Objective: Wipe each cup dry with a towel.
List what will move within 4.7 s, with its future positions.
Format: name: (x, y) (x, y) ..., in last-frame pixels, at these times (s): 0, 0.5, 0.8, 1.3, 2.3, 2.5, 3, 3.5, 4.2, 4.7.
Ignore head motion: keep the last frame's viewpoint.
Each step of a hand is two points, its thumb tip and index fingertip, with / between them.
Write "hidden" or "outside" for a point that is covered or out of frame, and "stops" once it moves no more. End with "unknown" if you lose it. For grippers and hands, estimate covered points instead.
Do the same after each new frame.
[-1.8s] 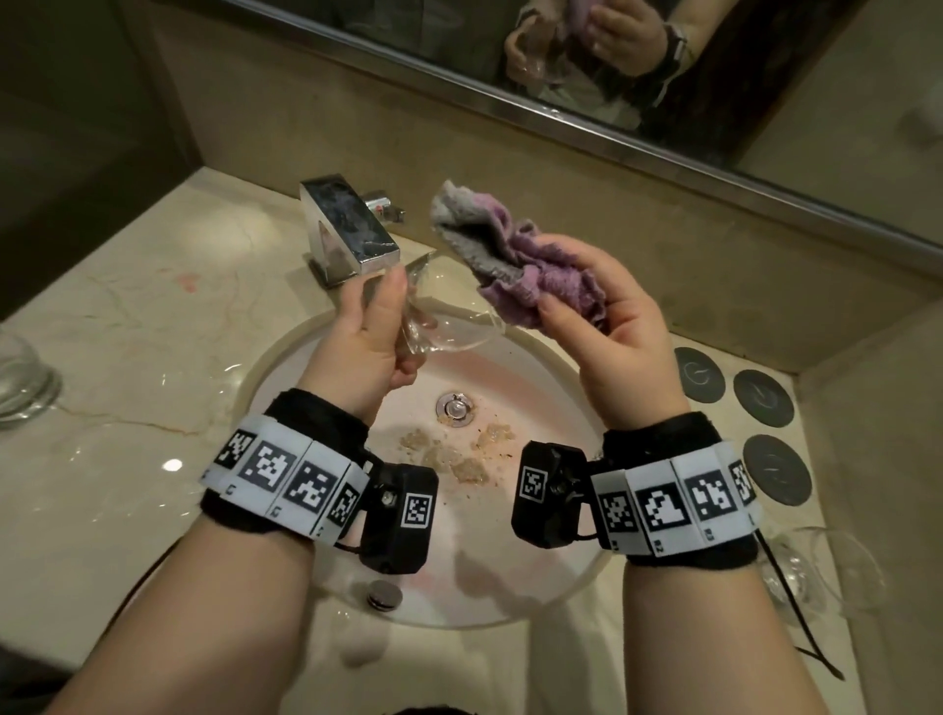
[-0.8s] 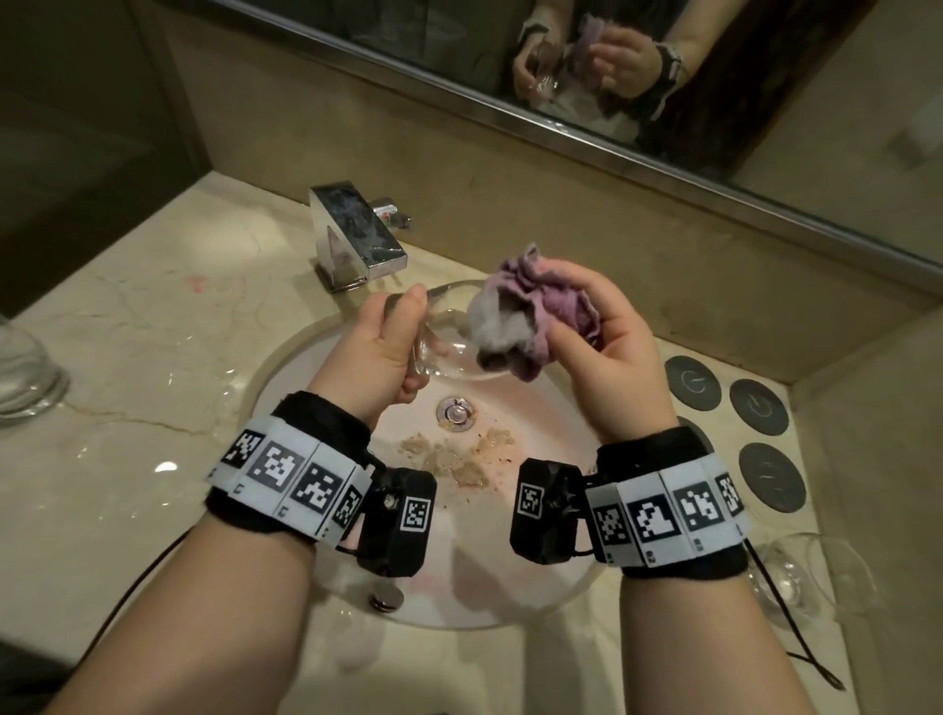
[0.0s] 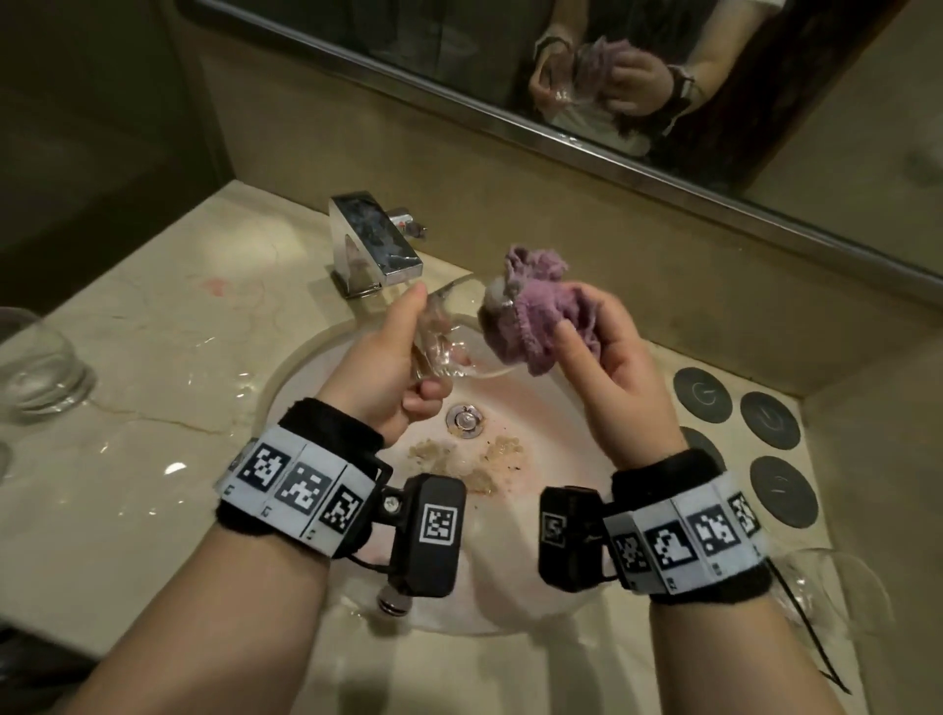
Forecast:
purple and grey towel: (536, 310) (505, 314) (526, 287) (536, 241) (537, 196) (565, 158) (551, 164) (565, 143) (658, 166) (559, 233)
clear glass cup: (469, 327) (495, 306) (522, 275) (513, 240) (521, 202) (537, 181) (508, 172) (535, 167) (519, 229) (503, 266)
left hand: (424, 283)/(453, 333) (455, 253)/(493, 315) (483, 221)/(506, 287) (507, 213)/(492, 191) (476, 131)/(485, 186) (482, 123)/(482, 136) (465, 80)/(492, 206) (485, 73)/(493, 149) (491, 194)/(475, 170) (486, 201)/(460, 221)
right hand: (546, 322)/(543, 289) (538, 336)/(487, 296) (516, 360)/(489, 252) (519, 305)/(493, 234) (493, 271)/(498, 168) (519, 204)/(494, 162) (509, 233)/(511, 142) (535, 156)/(508, 135) (685, 116)/(662, 104) (563, 289)/(539, 239)

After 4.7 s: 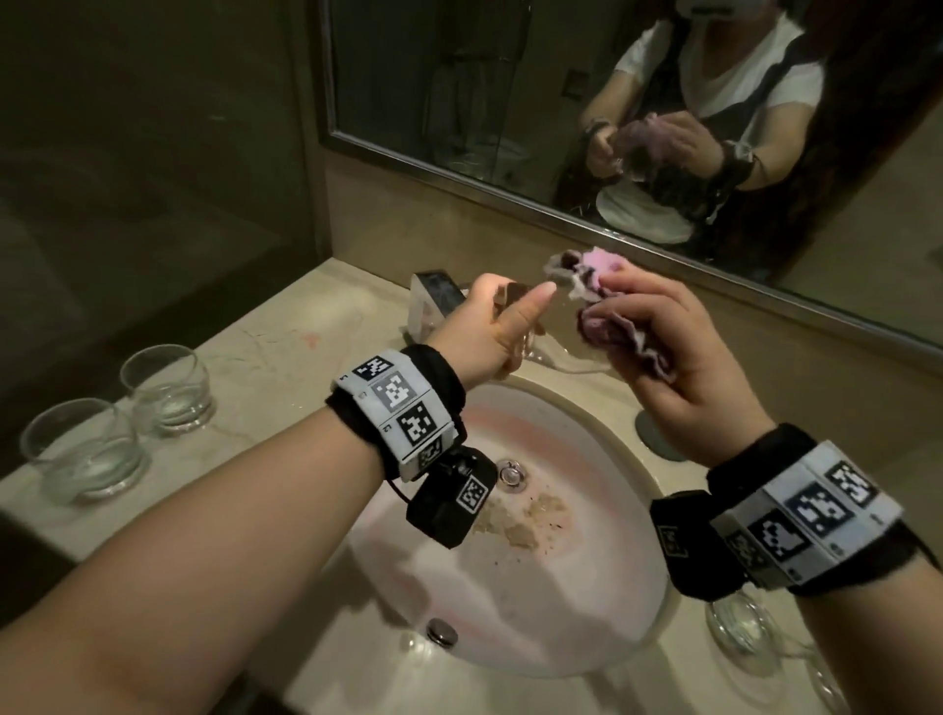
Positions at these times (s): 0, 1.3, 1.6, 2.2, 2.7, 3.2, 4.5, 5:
purple and grey towel: (607, 302) (704, 507) outside (913, 679) (883, 660) (698, 537) (423, 343) (505, 326)
clear glass cup: (560, 327) (533, 515) (685, 652) outside outside hidden hidden hidden
clear glass cup: (168, 389) (168, 389) (168, 389) (168, 389) (168, 389) (168, 389) hidden (460, 358)
left hand: (550, 279)/(527, 293) (538, 573)/(567, 456) (687, 712)/(688, 558) outside/(712, 620) outside/(705, 626) (557, 594)/(548, 521) (212, 353)/(207, 355) (404, 336)/(415, 343)
right hand: (610, 343)/(592, 306) (736, 469)/(729, 471) outside outside/(920, 623) (923, 633)/(903, 609) (728, 504)/(723, 499) (439, 318)/(425, 309) (498, 298)/(512, 285)

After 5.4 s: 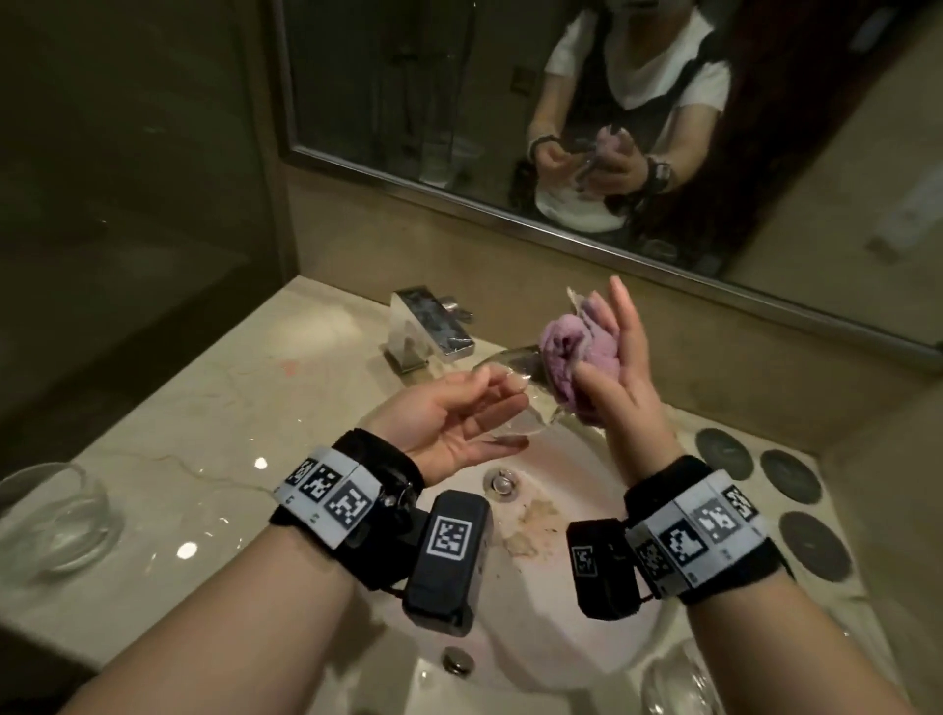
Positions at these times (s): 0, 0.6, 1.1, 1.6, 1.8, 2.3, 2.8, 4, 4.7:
purple and grey towel: (578, 354) (617, 325) (629, 282) (634, 265) (639, 267) (639, 244) (633, 262) (585, 278) (613, 271)
clear glass cup: (523, 388) (549, 367) (559, 313) (556, 295) (561, 292) (560, 274) (538, 275) (551, 295) (549, 302)
left hand: (490, 371)/(509, 374) (542, 356)/(555, 369) (558, 319)/(569, 327) (547, 278)/(564, 292) (557, 297)/(573, 304) (561, 260)/(577, 268) (547, 232)/(572, 260) (536, 200)/(548, 245) (511, 221)/(535, 263)
right hand: (566, 365)/(604, 280) (586, 316)/(598, 300) (600, 271)/(588, 280) (607, 261)/(610, 252) (609, 256)/(602, 259) (604, 235)/(604, 233) (593, 269)/(633, 210) (552, 282)/(605, 218) (637, 245)/(617, 231)

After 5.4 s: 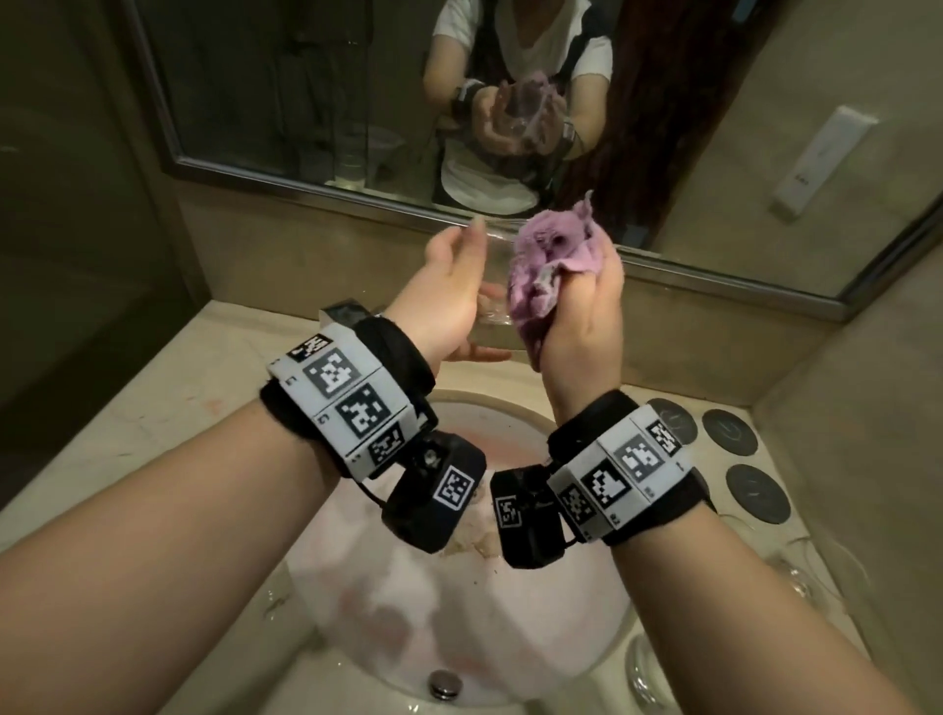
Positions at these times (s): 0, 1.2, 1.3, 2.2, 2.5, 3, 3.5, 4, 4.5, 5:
purple and grey towel: (551, 268) (615, 232) (582, 229) (597, 224) (624, 225) (523, 242) (529, 293) (515, 307) (520, 271) (547, 259)
clear glass cup: (501, 280) (535, 249) (522, 243) (517, 235) (506, 268) (467, 270) (497, 284) (497, 296) (500, 261) (532, 254)
left hand: (480, 212)/(479, 232) (536, 210)/(497, 208) (508, 177)/(509, 191) (543, 218)/(524, 207) (522, 249)/(504, 246) (485, 225)/(512, 248) (523, 267)/(524, 268) (520, 349)/(530, 247) (461, 182)/(520, 269) (525, 195)/(507, 217)
right hand: (575, 254)/(574, 218) (619, 221)/(569, 211) (617, 211)/(583, 191) (590, 207)/(556, 209) (650, 164)/(694, 171) (512, 319)/(498, 231) (516, 368)/(480, 282) (507, 379)/(476, 295) (492, 307)/(490, 245) (503, 318)/(503, 254)

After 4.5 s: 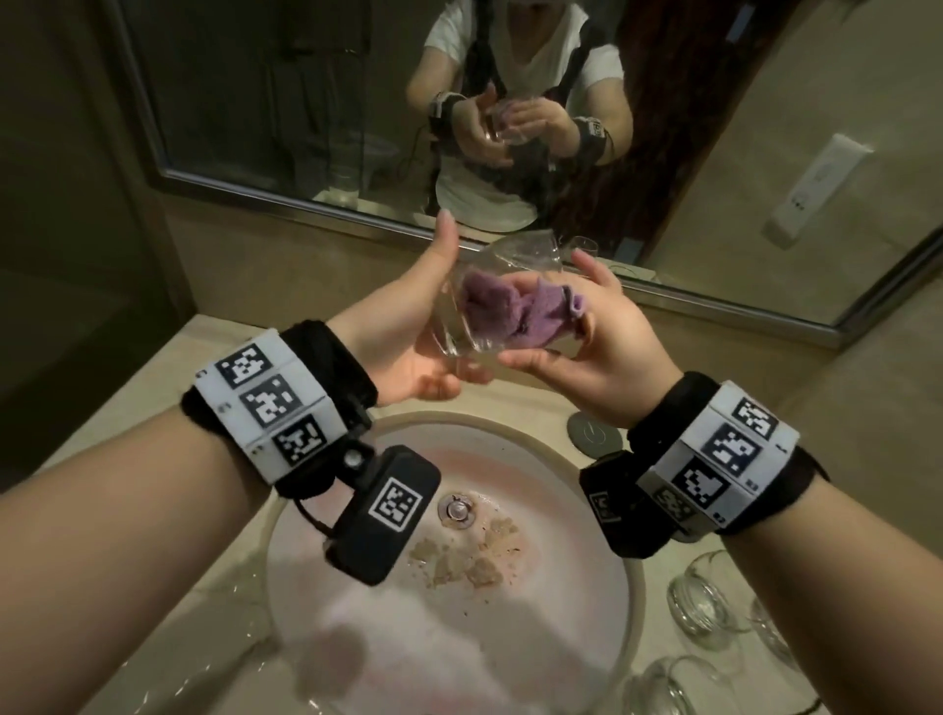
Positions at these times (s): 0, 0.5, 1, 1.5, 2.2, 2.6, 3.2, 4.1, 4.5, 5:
purple and grey towel: (520, 311) (548, 297) (541, 308) (525, 307) (538, 309) (533, 287) (455, 404) (444, 459) (440, 462) (472, 457)
clear glass cup: (498, 298) (532, 291) (522, 307) (514, 310) (522, 314) (521, 288) (445, 400) (428, 458) (427, 453) (412, 452)
left hand: (459, 215)/(518, 302) (527, 233)/(506, 249) (484, 211)/(540, 309) (489, 236)/(488, 305) (504, 270)/(486, 260) (467, 219)/(516, 299) (399, 351)/(466, 405) (397, 430)/(402, 421) (377, 411)/(428, 447) (372, 414)/(388, 429)
right hand: (490, 350)/(488, 281) (501, 359)/(502, 289) (518, 358)/(502, 286) (489, 360)/(478, 303) (507, 355)/(483, 307) (496, 346)/(503, 281) (435, 451)/(434, 396) (406, 510)/(420, 444) (408, 507)/(422, 450) (498, 434)/(473, 426)

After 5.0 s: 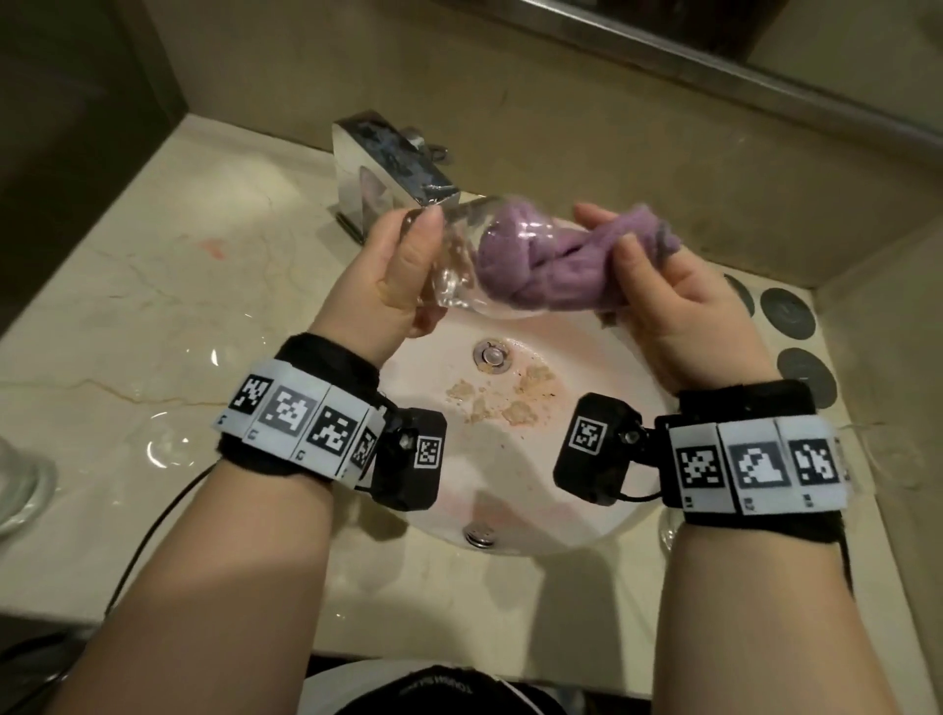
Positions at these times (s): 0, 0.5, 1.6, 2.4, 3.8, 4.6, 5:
purple and grey towel: (567, 261) (592, 185) (581, 207) (595, 133) (668, 77) (658, 96) (656, 117)
clear glass cup: (486, 257) (453, 189) (510, 166) (563, 109) (600, 82) (571, 89) (578, 107)
left hand: (442, 199)/(454, 230) (380, 151)/(448, 198) (446, 84)/(474, 186) outside/(502, 51) (561, 22)/(530, 17) outside/(547, 109) (583, 133)/(565, 25)
right hand: (610, 227)/(568, 223) (578, 217)/(596, 179) (547, 276)/(495, 165) (532, 188)/(532, 160) (593, 97)/(602, 88) (592, 127)/(598, 102) (614, 88)/(602, 114)

